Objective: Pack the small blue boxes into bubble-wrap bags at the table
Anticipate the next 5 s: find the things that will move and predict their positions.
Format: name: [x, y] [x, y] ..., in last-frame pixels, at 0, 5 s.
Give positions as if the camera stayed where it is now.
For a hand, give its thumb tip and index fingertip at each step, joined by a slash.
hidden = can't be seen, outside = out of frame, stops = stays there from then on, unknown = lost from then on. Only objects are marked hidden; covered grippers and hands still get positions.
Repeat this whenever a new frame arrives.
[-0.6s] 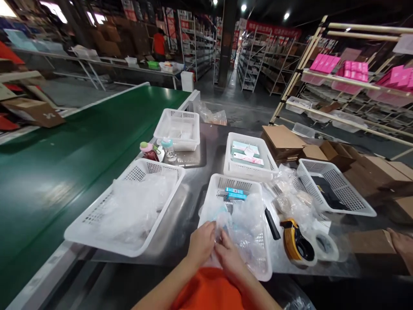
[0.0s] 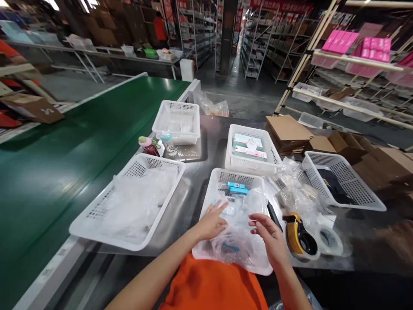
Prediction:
bubble-wrapped blue box: [228, 209] [222, 203]
left hand: [224, 222]/[229, 223] [178, 218]/[183, 215]

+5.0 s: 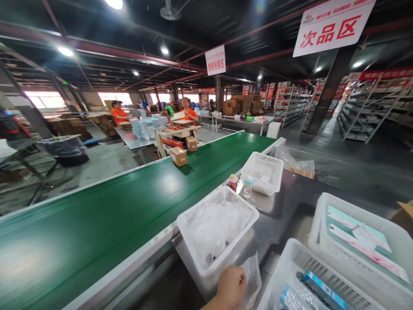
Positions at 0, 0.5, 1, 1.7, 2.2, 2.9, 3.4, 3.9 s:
clear bubble-wrap bag: [250, 277] [246, 264] [261, 293] [264, 279] [280, 298] [297, 301] outside outside
left hand: [243, 282]/[247, 282] [241, 263]/[247, 264] outside outside outside outside/[279, 302] outside outside

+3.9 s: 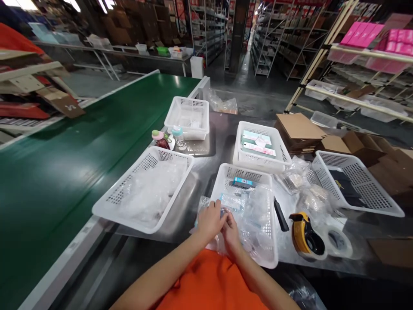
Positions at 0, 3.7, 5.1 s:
small blue and white box: [218, 213] [238, 216] [222, 222]
clear bubble-wrap bag: [212, 219] [239, 214] [223, 225]
clear bubble-wrap bag: hidden [144, 184] [195, 195]
left hand: [223, 215]/[219, 209] [137, 177]/[140, 182] [195, 192]/[197, 194]
right hand: [222, 218]/[221, 210] [242, 207]/[240, 210] [228, 204]/[215, 211]

